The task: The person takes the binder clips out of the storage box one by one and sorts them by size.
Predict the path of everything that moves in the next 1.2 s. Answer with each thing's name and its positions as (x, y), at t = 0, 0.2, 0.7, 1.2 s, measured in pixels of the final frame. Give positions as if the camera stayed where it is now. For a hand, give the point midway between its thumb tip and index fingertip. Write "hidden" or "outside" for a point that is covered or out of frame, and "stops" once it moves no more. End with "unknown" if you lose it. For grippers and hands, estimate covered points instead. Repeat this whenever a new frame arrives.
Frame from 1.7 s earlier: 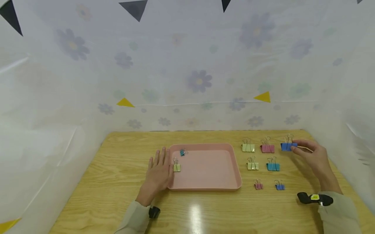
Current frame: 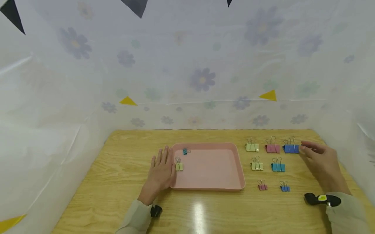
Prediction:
right hand: (303, 146) (309, 144) (306, 139) (284, 141)

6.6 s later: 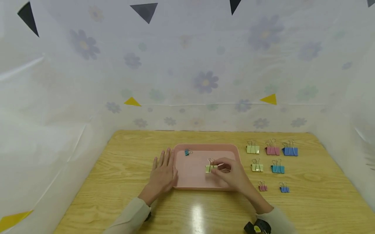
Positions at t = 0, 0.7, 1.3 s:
medium yellow binder clip: (210, 168) (225, 166) (237, 166)
right hand: (213, 168) (228, 166) (241, 164)

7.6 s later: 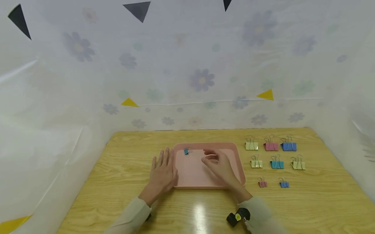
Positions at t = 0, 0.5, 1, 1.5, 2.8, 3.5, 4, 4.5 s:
small teal binder clip: (186, 151) (186, 151) (186, 151) (186, 151) (186, 155) (190, 155) (192, 155) (194, 156)
right hand: (205, 154) (195, 151) (190, 151) (187, 153) (189, 157) (192, 156) (194, 155) (196, 155)

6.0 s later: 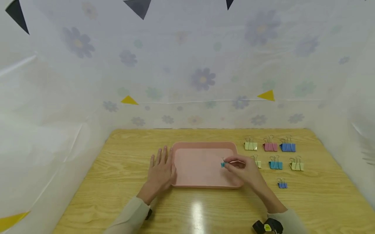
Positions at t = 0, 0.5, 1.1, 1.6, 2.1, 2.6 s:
small teal binder clip: (223, 164) (241, 169) (266, 172) (287, 175) (299, 177) (299, 182)
right hand: (226, 164) (245, 168) (270, 171) (291, 174) (304, 177) (304, 182)

